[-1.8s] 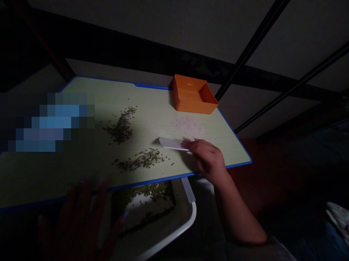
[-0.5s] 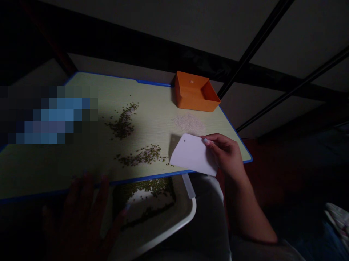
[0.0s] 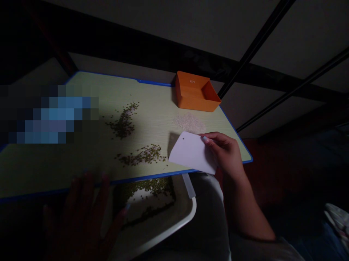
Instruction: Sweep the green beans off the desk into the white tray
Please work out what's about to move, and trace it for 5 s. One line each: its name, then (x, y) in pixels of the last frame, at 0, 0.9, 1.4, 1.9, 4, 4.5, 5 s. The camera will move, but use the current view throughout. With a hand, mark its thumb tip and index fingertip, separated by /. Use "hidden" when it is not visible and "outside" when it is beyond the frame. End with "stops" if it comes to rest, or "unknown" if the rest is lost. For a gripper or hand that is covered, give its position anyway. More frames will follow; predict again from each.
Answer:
white plastic scraper: (193, 152) (184, 184) (180, 170) (189, 170) (193, 172) (192, 152) (193, 147)
right hand: (203, 139)/(200, 139) (213, 199)/(200, 196) (194, 186)/(185, 182) (211, 184)/(200, 180) (212, 193)/(200, 189) (205, 168)/(197, 162) (208, 158)/(202, 151)

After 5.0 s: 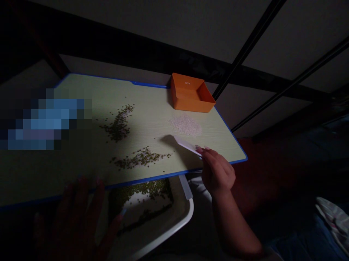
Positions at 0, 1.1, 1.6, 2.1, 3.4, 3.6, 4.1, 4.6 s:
white plastic scraper: (189, 148) (188, 169) (187, 163) (189, 172) (184, 169) (185, 164) (185, 166) (185, 175)
right hand: (204, 158)/(198, 152) (206, 186)/(197, 179) (203, 179)/(197, 172) (208, 191)/(199, 183) (203, 188)/(194, 179) (202, 182)/(194, 174) (203, 183)/(194, 173) (209, 189)/(200, 182)

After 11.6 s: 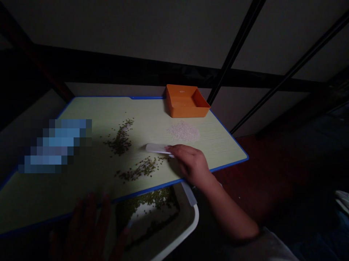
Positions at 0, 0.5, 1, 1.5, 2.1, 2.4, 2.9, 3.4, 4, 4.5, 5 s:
white plastic scraper: (161, 149) (169, 165) (194, 179) (193, 174) (196, 182) (193, 179) (191, 171) (185, 149) (180, 172) (195, 174) (192, 177)
right hand: (178, 158)/(165, 153) (192, 174)/(178, 169) (218, 193)/(205, 186) (213, 186)/(201, 181) (215, 196)/(204, 193) (211, 193)/(201, 188) (207, 186)/(197, 177) (199, 160)/(190, 155) (200, 184)/(187, 177) (217, 189)/(207, 180) (213, 189)/(200, 183)

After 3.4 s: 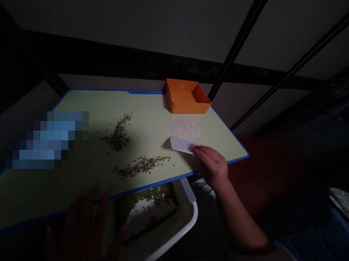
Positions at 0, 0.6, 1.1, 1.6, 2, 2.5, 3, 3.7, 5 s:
white plastic scraper: (185, 146) (179, 169) (195, 172) (191, 174) (189, 172) (188, 177) (197, 162) (190, 165) (180, 157)
right hand: (199, 158)/(190, 152) (200, 181)/(186, 174) (217, 187)/(207, 178) (214, 187)/(201, 180) (208, 188)/(196, 178) (211, 191)/(200, 183) (215, 159)/(209, 152) (207, 158)/(200, 153) (192, 148)/(186, 146)

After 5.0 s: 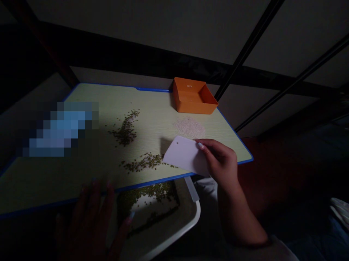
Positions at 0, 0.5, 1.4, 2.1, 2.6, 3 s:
white plastic scraper: (187, 155) (185, 158) (199, 158) (188, 181) (190, 175) (192, 163)
right hand: (199, 146)/(193, 144) (197, 148)/(191, 146) (219, 154)/(216, 149) (206, 203)/(191, 194) (206, 197)/(195, 183) (205, 182)/(195, 171)

